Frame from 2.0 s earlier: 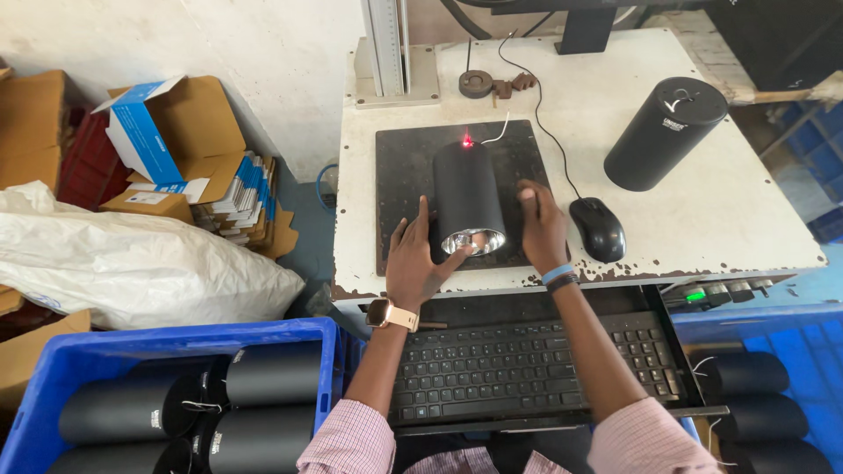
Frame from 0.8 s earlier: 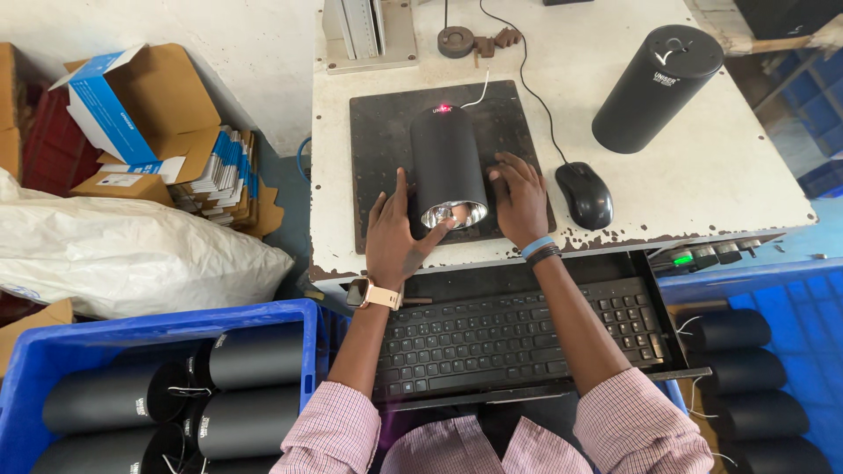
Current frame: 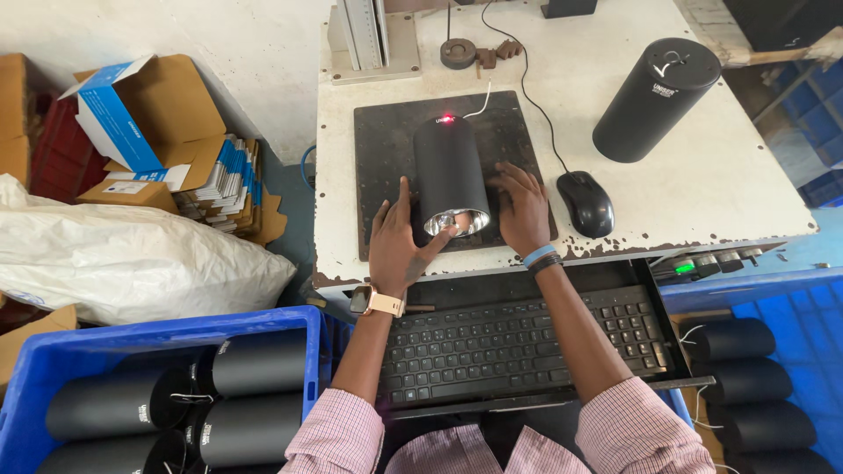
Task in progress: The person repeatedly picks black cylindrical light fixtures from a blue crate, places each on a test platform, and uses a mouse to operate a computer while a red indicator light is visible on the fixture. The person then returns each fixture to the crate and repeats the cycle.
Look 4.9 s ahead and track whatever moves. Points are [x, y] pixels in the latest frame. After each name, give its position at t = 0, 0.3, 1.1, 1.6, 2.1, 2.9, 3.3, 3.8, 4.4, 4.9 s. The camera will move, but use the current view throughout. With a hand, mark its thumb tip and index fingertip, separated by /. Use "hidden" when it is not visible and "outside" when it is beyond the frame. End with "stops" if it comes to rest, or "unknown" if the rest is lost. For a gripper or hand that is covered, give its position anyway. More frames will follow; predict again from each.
left hand: [459, 231]/[398, 179] [459, 231]/[399, 179] [458, 231]/[399, 180] [457, 231]/[398, 179] [458, 231]/[399, 180] [347, 208]/[378, 221] [369, 220]/[384, 201] [361, 207]/[360, 188] [373, 214]/[355, 182] [379, 215]/[386, 194]
right hand: [505, 193]/[491, 180] [506, 194]/[492, 182] [505, 194]/[492, 181] [503, 194]/[490, 181] [503, 194]/[490, 182] [504, 195]/[492, 183] [503, 195]/[491, 183] [526, 185]/[509, 192] [526, 192]/[509, 208] [546, 187]/[575, 151]

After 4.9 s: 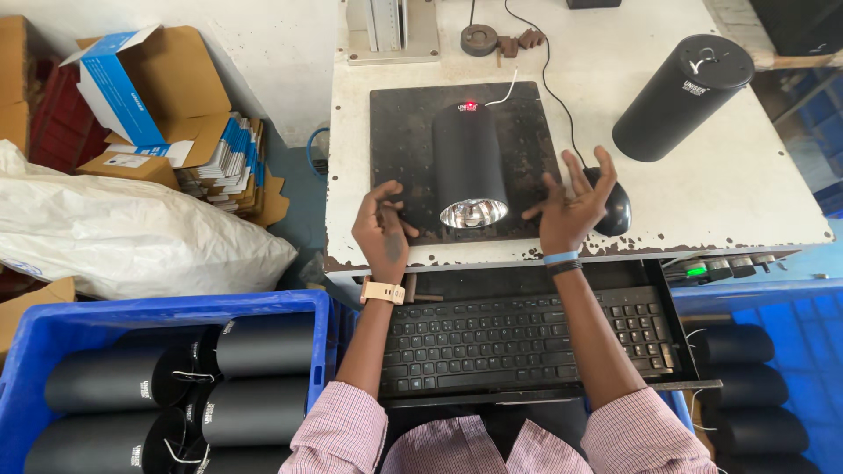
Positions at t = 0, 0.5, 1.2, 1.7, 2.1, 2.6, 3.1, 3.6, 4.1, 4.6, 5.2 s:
black cylindrical light fixture: [469, 163] [469, 163] [680, 157] [700, 142] [667, 123] stops
black cylindrical light fixture: hidden hidden hidden hidden [681, 348] [642, 374] [691, 353] [654, 243] [444, 180] [453, 175] [451, 173]
left hand: [389, 205]/[396, 184] [393, 203]/[401, 188] [398, 196]/[406, 188] [406, 188]/[411, 184] [363, 178]/[367, 170] [364, 190]/[379, 172] [347, 188]/[360, 173] [429, 216]/[409, 183] [455, 234]/[409, 183] [437, 223]/[410, 181] [435, 222]/[409, 181]
right hand: [558, 182]/[591, 147] [508, 152]/[522, 142] [619, 178]/[734, 126] [635, 160]/[764, 127] [790, 304]/[801, 301] [620, 360]/[615, 381] [702, 363]/[682, 361] [641, 297]/[667, 236] [427, 198]/[480, 145] [472, 224]/[495, 176] [470, 226]/[494, 176]

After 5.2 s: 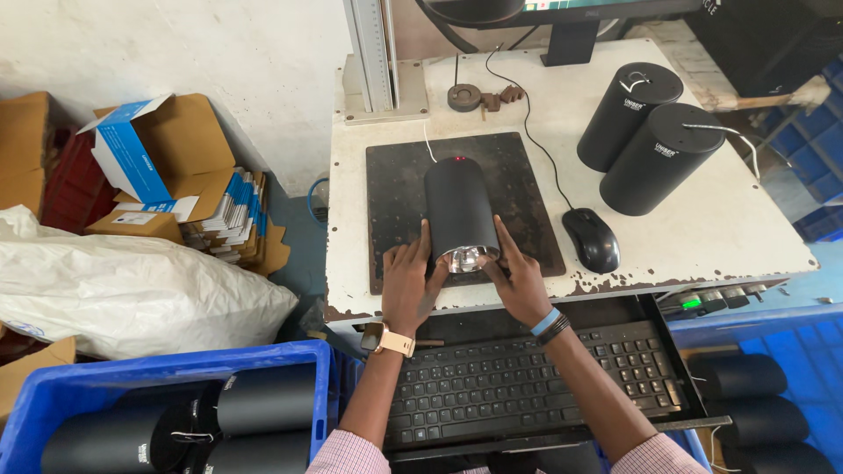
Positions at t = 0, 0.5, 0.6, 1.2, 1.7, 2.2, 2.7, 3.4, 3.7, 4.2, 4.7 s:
left hand: [448, 259]/[421, 221] [450, 260]/[422, 221] [449, 259]/[422, 220] [457, 260]/[416, 218] stops
right hand: [481, 262]/[501, 214] [481, 260]/[501, 213] [481, 260]/[501, 214] [553, 353]/[555, 339] [555, 362]/[565, 365] [519, 250]/[522, 247] [522, 262]/[522, 251] stops

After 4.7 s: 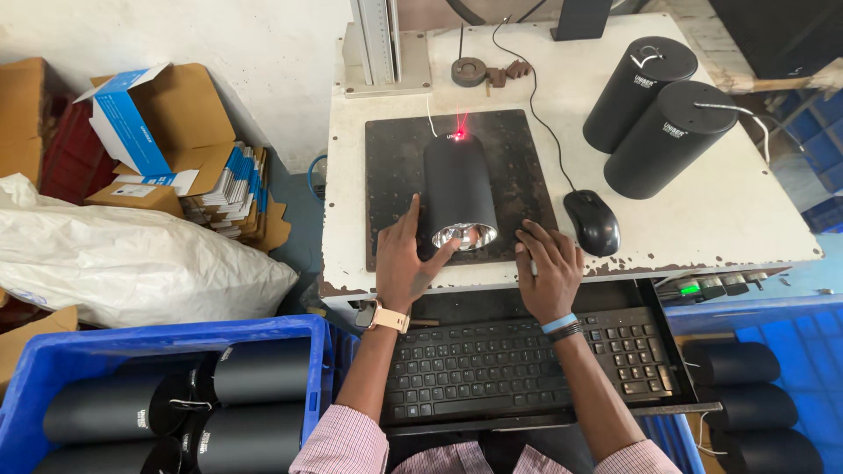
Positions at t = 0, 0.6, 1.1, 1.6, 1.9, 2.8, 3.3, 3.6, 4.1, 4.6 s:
black cylindrical light fixture: [458, 191] [458, 191] [458, 191] [458, 191] [458, 191] [458, 191] [458, 191] [458, 191] [495, 178] [595, 121]
left hand: [460, 244]/[412, 197] [459, 243]/[413, 196] [460, 243]/[413, 196] [459, 242]/[413, 196] [460, 244]/[414, 195] [461, 243]/[413, 194] [461, 242]/[414, 195] [455, 243]/[410, 196] [421, 221]/[409, 194] [424, 220]/[416, 199]
right hand: [521, 245]/[520, 233] [520, 244]/[521, 232] [520, 244]/[521, 233] [520, 244]/[521, 232] [520, 244]/[521, 232] [522, 244]/[522, 232] [522, 243]/[522, 232] [517, 222]/[521, 214] [473, 184]/[547, 132] [552, 146]/[646, 77]

